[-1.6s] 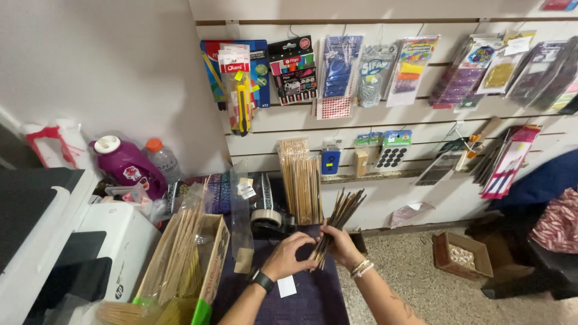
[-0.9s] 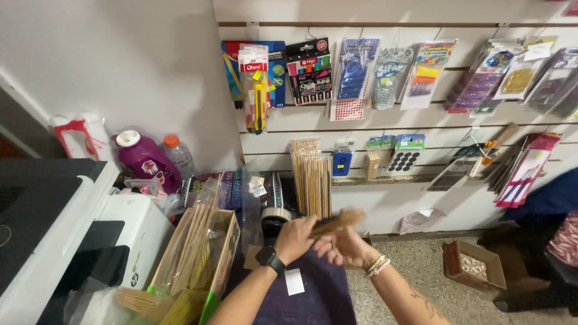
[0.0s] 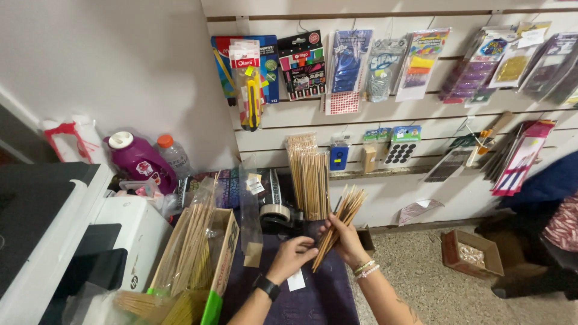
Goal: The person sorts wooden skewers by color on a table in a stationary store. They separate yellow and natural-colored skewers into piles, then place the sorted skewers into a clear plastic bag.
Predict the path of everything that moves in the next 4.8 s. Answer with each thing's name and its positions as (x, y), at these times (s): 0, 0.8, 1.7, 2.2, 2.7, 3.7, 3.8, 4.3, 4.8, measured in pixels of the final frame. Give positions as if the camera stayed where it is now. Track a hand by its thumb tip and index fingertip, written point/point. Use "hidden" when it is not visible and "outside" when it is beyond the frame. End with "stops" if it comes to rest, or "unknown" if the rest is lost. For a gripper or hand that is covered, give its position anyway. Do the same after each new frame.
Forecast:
bundle of dark-tipped wooden skewers: (339, 226) (323, 255) (338, 261) (354, 274) (341, 267) (351, 272) (351, 271) (345, 270) (346, 271)
left hand: (318, 251)/(315, 242) (252, 250)/(257, 244) (319, 246)/(318, 249) (319, 261)/(316, 263) (331, 252)/(330, 259) (314, 253)/(310, 258) (315, 253)/(310, 257) (338, 254)/(334, 261) (320, 252)/(316, 258)
right hand: (328, 215)/(329, 223) (313, 248)/(319, 244) (326, 255)/(326, 252) (343, 265)/(346, 263) (330, 258)/(331, 259) (340, 264)/(343, 260) (340, 264)/(343, 261) (333, 263)/(334, 261) (334, 263)/(335, 260)

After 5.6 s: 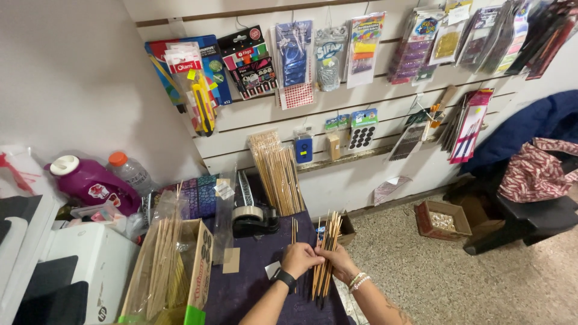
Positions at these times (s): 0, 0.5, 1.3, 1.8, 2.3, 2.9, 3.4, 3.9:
left hand: (324, 259)/(316, 259) (298, 250)/(296, 251) (296, 250)/(291, 250) (312, 245)/(305, 248) (306, 241)/(304, 242) (301, 246)/(291, 248) (306, 249)/(307, 250) (295, 246)/(290, 249)
right hand: (314, 248)/(316, 247) (319, 248)/(317, 242) (316, 250)/(316, 247) (316, 247)/(317, 245) (313, 248)/(313, 244) (312, 242)/(313, 240) stops

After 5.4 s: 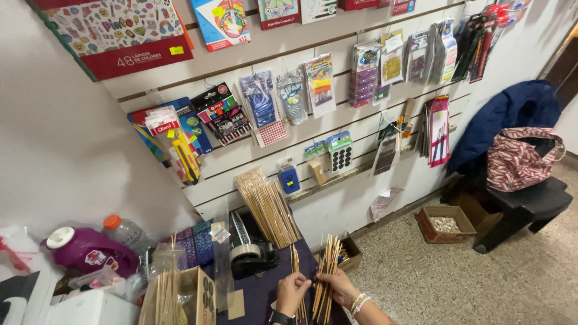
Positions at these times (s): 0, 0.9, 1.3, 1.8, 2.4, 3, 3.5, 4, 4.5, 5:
left hand: (310, 280)/(307, 284) (295, 281)/(295, 289) (300, 283)/(294, 291) (311, 282)/(312, 288) (302, 285)/(296, 288) (306, 283)/(303, 286) (303, 286)/(294, 294) (318, 287)/(316, 292) (296, 284)/(293, 291) (317, 286)/(312, 289)

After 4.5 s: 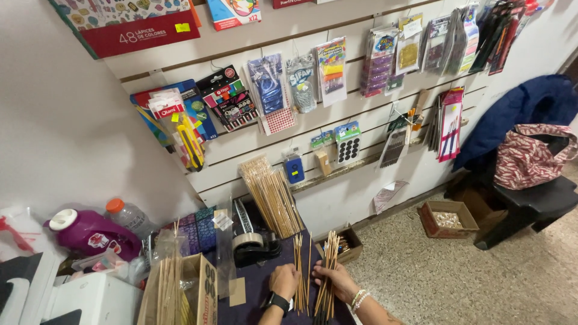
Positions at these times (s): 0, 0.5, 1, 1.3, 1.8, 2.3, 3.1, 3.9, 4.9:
left hand: (297, 272)/(294, 279) (319, 276)/(313, 278) (319, 278)/(319, 281) (310, 275)/(309, 278) (303, 276)/(299, 280) (320, 274)/(317, 279) (320, 274)/(319, 282) (303, 267)/(294, 269) (302, 259)/(297, 264)

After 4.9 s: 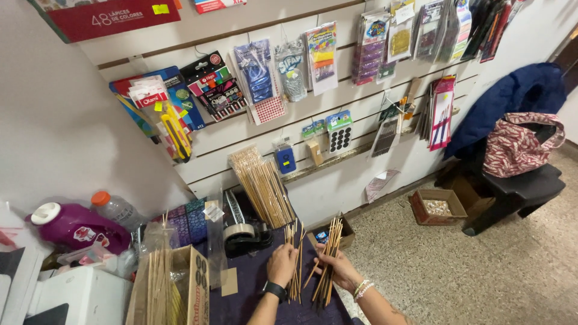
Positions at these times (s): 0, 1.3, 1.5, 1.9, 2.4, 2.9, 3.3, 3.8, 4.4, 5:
bundle of dark-tipped wooden skewers: (329, 260) (321, 267) (319, 267) (314, 266) (276, 268) (220, 305) (212, 323) stops
clear plastic bag of yellow skewers: hidden hidden hidden hidden outside outside outside outside (245, 240) (273, 230)
left hand: (297, 249)/(293, 254) (304, 268)/(302, 276) (290, 266)/(285, 270) (291, 266)/(287, 267) (284, 290)/(270, 269) (236, 313)/(224, 297) outside outside (180, 234)/(172, 235) (225, 243)/(234, 226)
right hand: (318, 254)/(315, 246) (312, 260)/(308, 256) (310, 259)/(307, 253) (306, 259)/(302, 254) (269, 269)/(264, 271) (262, 276)/(262, 272) (267, 269)/(263, 268) (254, 280)/(253, 277) (287, 241)/(282, 235) (306, 234)/(301, 224)

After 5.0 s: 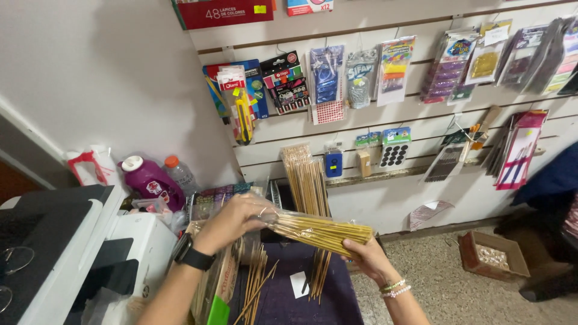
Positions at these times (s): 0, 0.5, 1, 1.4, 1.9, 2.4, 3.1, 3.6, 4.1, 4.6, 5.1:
clear plastic bag of yellow skewers: (312, 230) (315, 221) (321, 218) (324, 221) (319, 224) (307, 225) (213, 221) (195, 246) (213, 237) (216, 242) (222, 263)
bunch of yellow skewers: hidden hidden hidden hidden hidden hidden hidden hidden (216, 204) (233, 194) (242, 166)
left hand: (267, 229)/(278, 215) (261, 211)/(280, 207) (280, 215)/(293, 207) (284, 223)/(292, 202) (280, 218)/(283, 216) (273, 215)/(277, 211) (172, 182)/(182, 183) (170, 203)/(176, 200) (193, 165)/(166, 125) (228, 258)/(199, 218) (225, 287)/(211, 260)
right hand: (343, 243)/(340, 232) (346, 233)/(342, 222) (350, 229)/(346, 214) (353, 228)/(351, 217) (350, 231)/(347, 221) (340, 233)/(333, 219) (224, 266)/(226, 249) (214, 233)/(224, 218) (202, 163)/(202, 179) (231, 141)/(227, 153) (240, 112)/(240, 129)

